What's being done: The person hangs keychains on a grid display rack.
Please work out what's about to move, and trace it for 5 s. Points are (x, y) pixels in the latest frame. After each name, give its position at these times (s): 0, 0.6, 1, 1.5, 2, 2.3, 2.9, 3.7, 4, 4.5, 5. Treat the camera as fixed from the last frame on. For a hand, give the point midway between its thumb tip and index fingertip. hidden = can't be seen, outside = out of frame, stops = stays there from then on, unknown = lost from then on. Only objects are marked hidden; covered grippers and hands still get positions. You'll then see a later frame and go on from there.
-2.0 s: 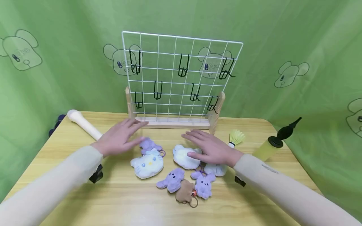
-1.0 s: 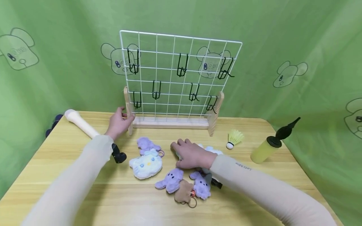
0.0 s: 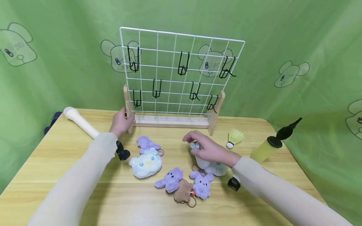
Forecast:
white cat plush keychain: (203, 161) (214, 160) (213, 160) (212, 161) (210, 161) (210, 162) (209, 163) (208, 163) (203, 159) (169, 127) (135, 101)
left hand: (141, 112) (140, 112) (141, 113) (141, 112) (141, 113) (141, 112) (141, 112) (142, 114) (142, 114) (142, 115) (142, 121)
right hand: (196, 146) (210, 148) (210, 148) (207, 152) (207, 151) (208, 151) (207, 149) (204, 140) (200, 134) (174, 96) (146, 68)

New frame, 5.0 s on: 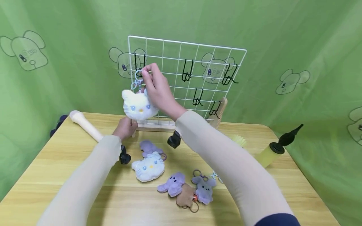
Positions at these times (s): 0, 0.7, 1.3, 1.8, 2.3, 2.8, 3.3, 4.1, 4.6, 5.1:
white cat plush keychain: (139, 105) (136, 96) (140, 95) stops
white cat plush keychain: (149, 168) (149, 168) (149, 168) (149, 168) (148, 169) (152, 178) (154, 179) stops
right hand: (152, 74) (152, 71) (161, 78) (171, 119) (159, 153) (161, 162) (160, 162) (157, 162) (158, 161) (161, 161)

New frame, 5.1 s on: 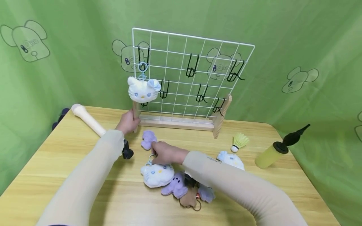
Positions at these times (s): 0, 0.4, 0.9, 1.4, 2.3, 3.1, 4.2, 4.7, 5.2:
white cat plush keychain: (158, 175) (158, 173) (158, 175) (164, 158) (185, 100) (187, 94) stops
white cat plush keychain: (232, 161) (232, 161) (232, 161) (232, 161) (232, 161) (232, 161) (232, 161) (232, 172) (235, 172)
right hand: (162, 158) (163, 158) (166, 151) (177, 135) (207, 74) (205, 71) (216, 145) (224, 168) (225, 167)

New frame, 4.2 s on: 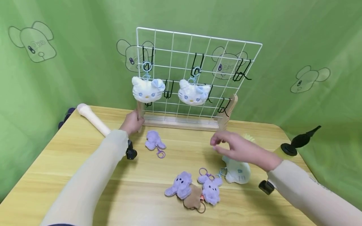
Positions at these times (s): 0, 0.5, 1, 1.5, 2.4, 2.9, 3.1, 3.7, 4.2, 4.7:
white cat plush keychain: (237, 171) (238, 175) (241, 176) (243, 176) (234, 174) (231, 154) (237, 138) (242, 107) (234, 101) (231, 98)
right hand: (221, 146) (229, 169) (231, 169) (230, 167) (231, 150) (240, 127) (250, 111) (264, 78) (256, 75) (251, 73)

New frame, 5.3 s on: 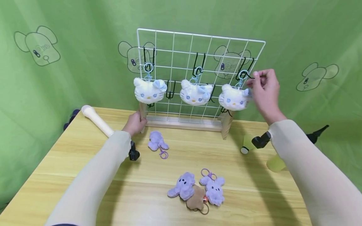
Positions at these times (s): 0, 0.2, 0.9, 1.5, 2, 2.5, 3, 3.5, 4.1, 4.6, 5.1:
purple bunny plush keychain: (156, 141) (156, 141) (156, 141) (155, 140) (155, 142) (156, 144) (159, 147) (168, 158) (175, 145) (170, 120) (167, 113)
right hand: (261, 75) (275, 72) (191, 134) (171, 157) (173, 157) (174, 156) (178, 154) (178, 143) (179, 125) (184, 100) (182, 96)

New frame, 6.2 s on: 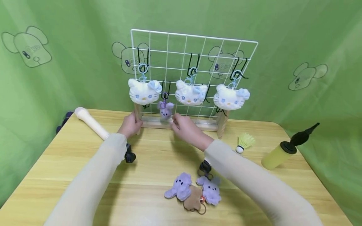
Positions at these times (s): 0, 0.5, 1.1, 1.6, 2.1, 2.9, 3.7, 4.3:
purple bunny plush keychain: (210, 191) (210, 191) (212, 192) (212, 192) (211, 173) (207, 130) (201, 113) (200, 112)
right hand: (180, 121) (206, 162) (212, 171) (218, 167) (219, 151) (224, 110) (217, 100) (215, 103)

